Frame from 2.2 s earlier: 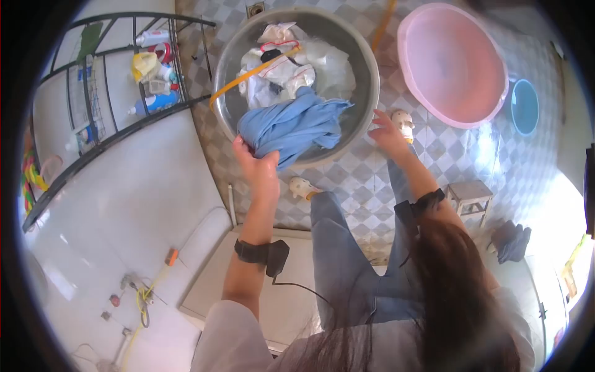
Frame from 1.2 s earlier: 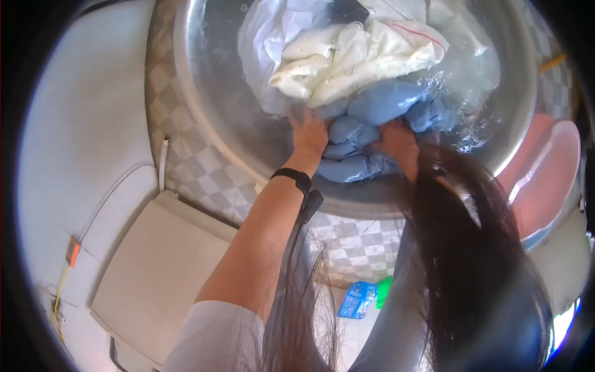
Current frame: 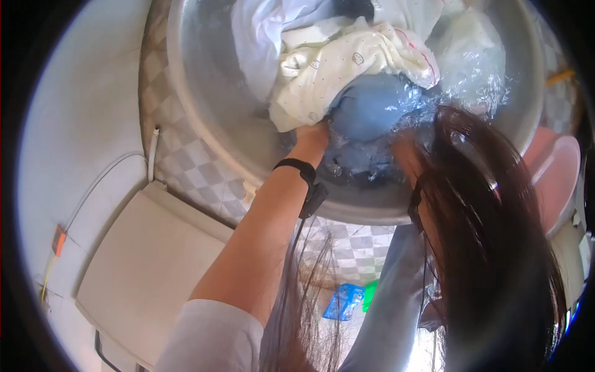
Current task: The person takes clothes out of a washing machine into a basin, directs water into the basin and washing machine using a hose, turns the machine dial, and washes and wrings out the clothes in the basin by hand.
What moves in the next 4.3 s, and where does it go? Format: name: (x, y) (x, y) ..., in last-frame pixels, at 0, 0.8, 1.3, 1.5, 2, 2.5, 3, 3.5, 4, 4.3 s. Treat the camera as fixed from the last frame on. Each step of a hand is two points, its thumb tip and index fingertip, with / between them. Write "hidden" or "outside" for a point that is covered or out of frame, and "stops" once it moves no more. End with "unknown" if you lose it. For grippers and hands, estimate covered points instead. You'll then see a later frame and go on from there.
blue garment: (370, 121) hidden hidden hidden hidden hidden outside (119, 338) (118, 322) hidden

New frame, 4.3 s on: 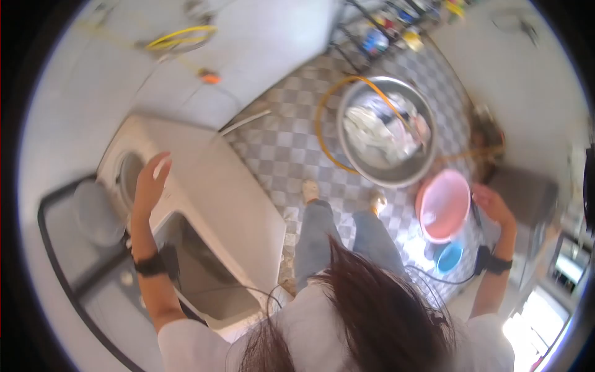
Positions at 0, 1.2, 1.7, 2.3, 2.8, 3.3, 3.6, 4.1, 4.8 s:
cream shirt with red trim: (374, 133) (374, 133) (366, 132) (405, 145) (422, 135) (404, 131) (411, 143) (381, 147) (364, 150)
small cream garment: (406, 148) (406, 148) hidden hidden hidden hidden hidden hidden (391, 158)
left hand: (170, 162)/(169, 153) (364, 143)/(366, 132) (373, 136)/(368, 135) (417, 136)/(420, 132) (484, 135)/(479, 125) (426, 113)/(420, 110) (405, 115)/(400, 115) (367, 128)/(367, 123) (359, 147)/(357, 141)
right hand: (476, 198)/(475, 185) (386, 167)/(393, 157) (390, 156)/(390, 154) (449, 160)/(452, 152) (448, 168)/(462, 160) (465, 167)/(463, 167) (473, 169)/(471, 167) (419, 163)/(420, 162) (387, 165)/(386, 163)

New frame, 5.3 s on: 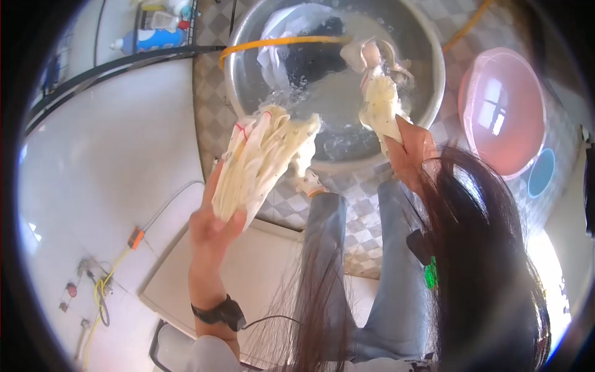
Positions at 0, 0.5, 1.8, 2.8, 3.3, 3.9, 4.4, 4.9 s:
cream shirt with red trim: (260, 158) (217, 241) (309, 100) (308, 133) (204, 343) hidden hidden outside
small cream garment: (383, 110) (420, 135) (392, 94) (335, 99) stops
pale pink bra: (374, 56) (374, 56) (374, 56) (373, 54) (366, 81) stops
left hand: (242, 207)/(239, 176) (144, 347)/(139, 307) (352, 119)/(348, 110) (307, 164)/(300, 152) outside/(146, 318) outside/(109, 365) unknown
right hand: (385, 131)/(387, 118) (430, 175)/(440, 145) (381, 122)/(381, 109) (365, 92)/(374, 75) (326, 210)/(328, 135) unknown

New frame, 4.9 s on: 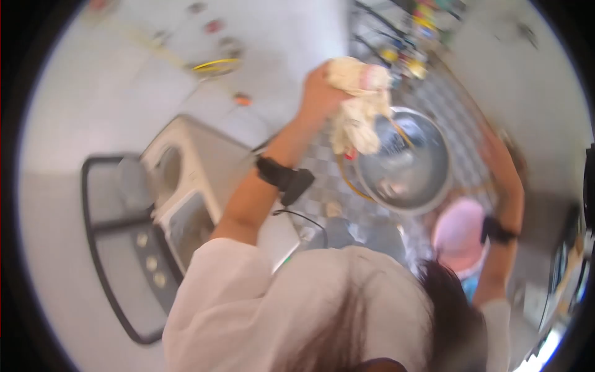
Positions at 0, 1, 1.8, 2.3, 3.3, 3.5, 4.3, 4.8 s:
cream shirt with red trim: (358, 102) (163, 166) hidden hidden hidden hidden hidden hidden
small cream garment: (406, 166) (406, 166) (406, 166) (406, 166) (399, 161) (397, 162) (386, 156) (394, 168)
left hand: (364, 89)/(354, 65) (152, 167)/(144, 160) (223, 153)/(231, 145) (389, 120)/(389, 122) (392, 160)/(388, 163) (394, 164)/(392, 164) (382, 161)/(381, 166) (392, 161)/(396, 164)
right hand: (482, 150)/(483, 129) (471, 187)/(471, 178) (523, 236)/(528, 222) (461, 112)/(459, 109) (394, 161)/(394, 162) (396, 159)/(397, 164) (385, 167)/(384, 167) (399, 159)/(399, 162)

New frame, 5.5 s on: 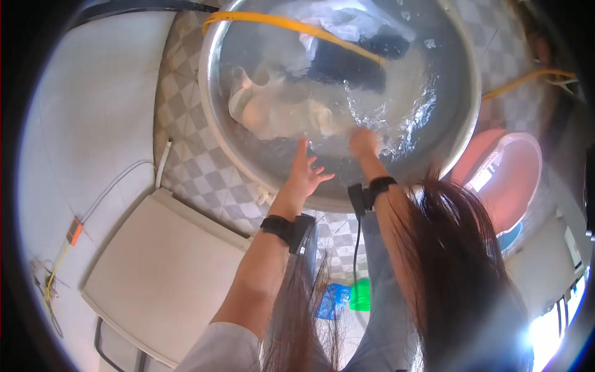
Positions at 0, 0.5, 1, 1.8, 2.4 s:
small cream garment: (330, 121) (322, 175) (269, 193) (320, 216) hidden
pale lavender-white cloth: (344, 20) (344, 20) (349, 8) (329, 148) (325, 347)
left hand: (305, 135)/(311, 140) (309, 142)/(322, 136) (248, 184)/(253, 180) (332, 179)/(330, 157) outside
right hand: (349, 137)/(351, 135) (296, 150)/(312, 153) (341, 30)/(337, 7) (330, 221)/(327, 204) outside

